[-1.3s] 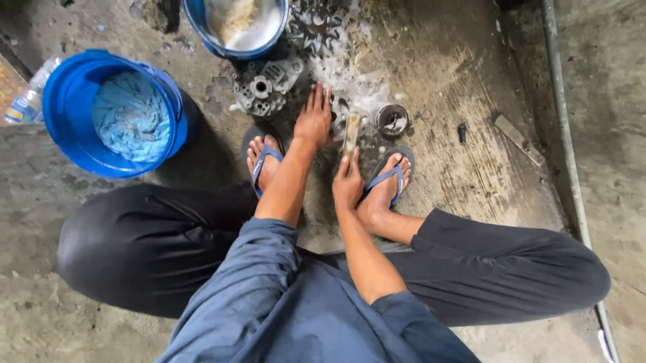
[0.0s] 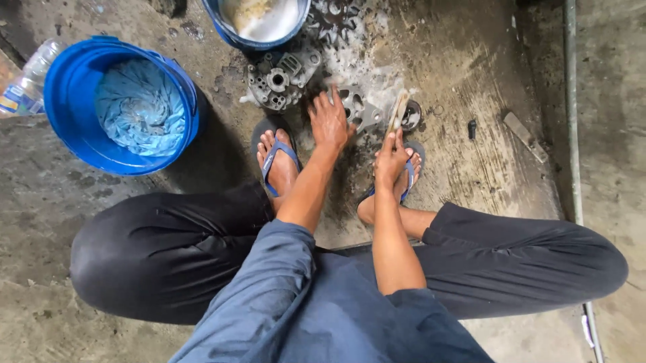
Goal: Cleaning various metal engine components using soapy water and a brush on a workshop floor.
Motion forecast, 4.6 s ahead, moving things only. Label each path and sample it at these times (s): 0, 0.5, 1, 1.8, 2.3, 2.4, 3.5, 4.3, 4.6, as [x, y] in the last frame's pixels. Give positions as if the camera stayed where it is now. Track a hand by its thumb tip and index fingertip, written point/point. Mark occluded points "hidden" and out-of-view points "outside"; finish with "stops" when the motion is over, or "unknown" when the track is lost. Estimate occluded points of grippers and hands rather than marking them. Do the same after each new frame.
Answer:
wooden scrub brush: [398, 114] [361, 134] [371, 101] [367, 123] [369, 123] [378, 119] [358, 91] hidden hidden
left hand: [353, 129]/[331, 88] [337, 112]/[345, 88] [337, 109]/[345, 91] [336, 109]/[347, 93] [342, 120]/[350, 86] [355, 124]/[338, 78] [322, 121]/[330, 80] [332, 121]/[338, 89] [331, 118]/[333, 116]
right hand: [391, 132]/[398, 128] [356, 155]/[368, 144] [365, 125]/[373, 117] [362, 140]/[370, 131] [366, 147]/[374, 137] [372, 142]/[379, 133] [355, 114]/[361, 105] [295, 20]/[297, 10] [294, 23]/[298, 21]

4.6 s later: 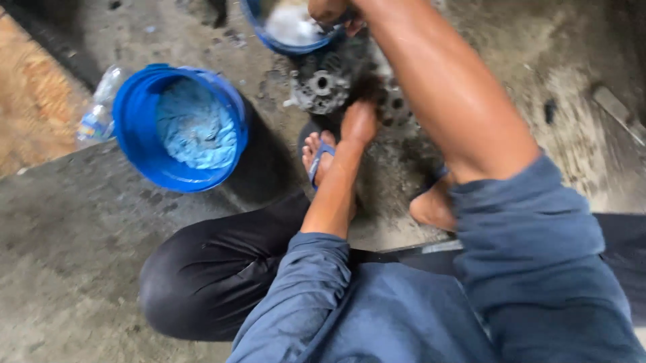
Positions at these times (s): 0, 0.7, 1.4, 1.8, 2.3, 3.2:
wooden scrub brush: hidden [415, 77] [398, 81] [396, 83] [416, 48] [435, 106]
left hand: [375, 109]/[377, 106] [374, 107]/[373, 79] [366, 112]/[363, 96] stops
right hand: [331, 9]/[336, 7] [398, 111]/[414, 99] [391, 108]/[401, 91] [400, 113]/[406, 94] [415, 87]/[427, 75] [426, 125]/[439, 116]

